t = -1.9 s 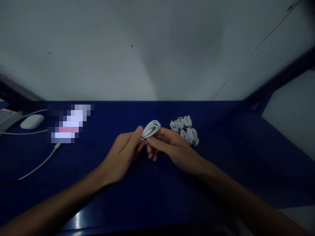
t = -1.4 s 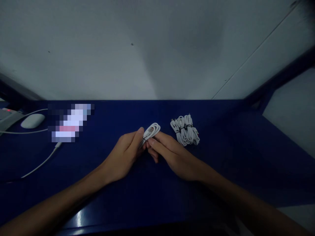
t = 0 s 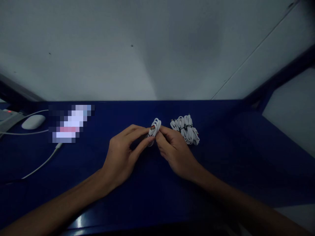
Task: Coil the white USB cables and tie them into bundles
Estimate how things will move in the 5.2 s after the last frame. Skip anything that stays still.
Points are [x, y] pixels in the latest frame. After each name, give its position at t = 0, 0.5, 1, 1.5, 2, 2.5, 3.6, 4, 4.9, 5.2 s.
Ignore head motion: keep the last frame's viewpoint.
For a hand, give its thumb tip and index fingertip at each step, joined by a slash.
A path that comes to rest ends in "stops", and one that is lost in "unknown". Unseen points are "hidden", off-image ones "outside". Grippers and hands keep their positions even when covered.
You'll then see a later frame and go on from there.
coiled white USB cable: [154, 132] [152, 135] [149, 137] [147, 136] [147, 137] [146, 141] [152, 137] [154, 134] [153, 138] [156, 137]
left hand: [153, 138]/[158, 131] [154, 137]/[158, 134] [155, 136]/[159, 137] [154, 136]/[153, 131] [155, 135]/[155, 128] [154, 131]/[156, 122] [156, 134]/[159, 128] [148, 134]/[156, 121] [151, 132]/[156, 120] [150, 138]/[160, 129]
right hand: [152, 131]/[156, 145] [153, 133]/[158, 146] [153, 137]/[160, 149] [152, 137]/[157, 149] [150, 139]/[154, 150] [154, 144]/[159, 157] [158, 139]/[167, 150] [158, 133]/[166, 145] [156, 136]/[165, 148] [157, 130]/[163, 144]

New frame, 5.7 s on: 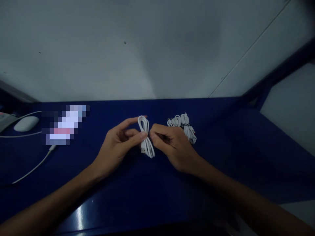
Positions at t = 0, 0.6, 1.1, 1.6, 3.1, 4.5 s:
left hand: [148, 133]/[148, 119] [145, 140]/[157, 136] [147, 138]/[151, 135] [150, 137]/[151, 129] [148, 135]/[149, 126] [142, 141]/[153, 129]
right hand: [149, 136]/[159, 148] [150, 135]/[159, 144] [148, 133]/[156, 146] [150, 134]/[158, 147] [147, 134]/[150, 145] [147, 133]/[155, 148]

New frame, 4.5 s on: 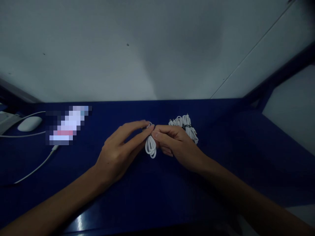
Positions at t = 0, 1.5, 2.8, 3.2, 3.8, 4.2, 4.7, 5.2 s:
coiled white USB cable: [151, 140] [146, 132] [145, 135] [146, 134] [148, 143] [149, 139] [147, 135] [144, 136]
left hand: [144, 142]/[156, 130] [150, 137]/[152, 128] [150, 138]/[150, 140] [150, 136]/[153, 136] [149, 140]/[156, 144] [150, 137]/[157, 142] [153, 143]/[151, 135] [150, 140]/[146, 134]
right hand: [150, 133]/[158, 149] [152, 133]/[153, 134] [152, 137]/[152, 144] [151, 132]/[150, 134] [145, 149]/[141, 136] [145, 141]/[145, 134] [149, 131]/[150, 132] [149, 135]/[150, 136]

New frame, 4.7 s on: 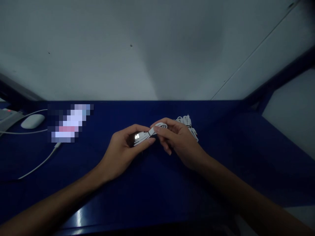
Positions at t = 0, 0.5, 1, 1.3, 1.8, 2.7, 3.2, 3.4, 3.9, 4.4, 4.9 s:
left hand: [155, 141]/[154, 133] [152, 139]/[149, 132] [152, 135]/[147, 116] [155, 137]/[155, 116] [154, 134]/[153, 116] [153, 137]/[153, 131] [154, 139]/[154, 134] [152, 136]/[153, 132] [152, 137]/[154, 127] [149, 129]/[156, 132] [151, 130]/[155, 132]
right hand: [152, 129]/[152, 130] [152, 133]/[152, 135] [146, 143]/[150, 140] [146, 142]/[151, 155] [147, 141]/[152, 154] [148, 143]/[150, 144] [145, 145]/[150, 153] [147, 142]/[149, 151] [147, 140]/[153, 154] [146, 141]/[163, 158] [145, 137]/[158, 158]

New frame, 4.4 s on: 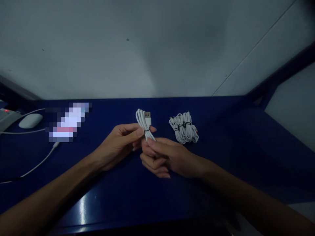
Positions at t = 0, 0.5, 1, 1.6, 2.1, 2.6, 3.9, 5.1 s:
left hand: [146, 128]/[154, 130] [148, 129]/[153, 131] [149, 131]/[154, 132] [149, 132]/[151, 138] [149, 132]/[147, 141] [151, 133]/[145, 143] [150, 134]/[152, 128] [150, 134]/[151, 136]
right hand: [143, 140]/[160, 157] [142, 136]/[155, 157] [141, 138]/[147, 156] [144, 140]/[143, 140] [144, 139]/[143, 137] [146, 139]/[149, 141] [143, 135]/[142, 150] [145, 137]/[147, 136]

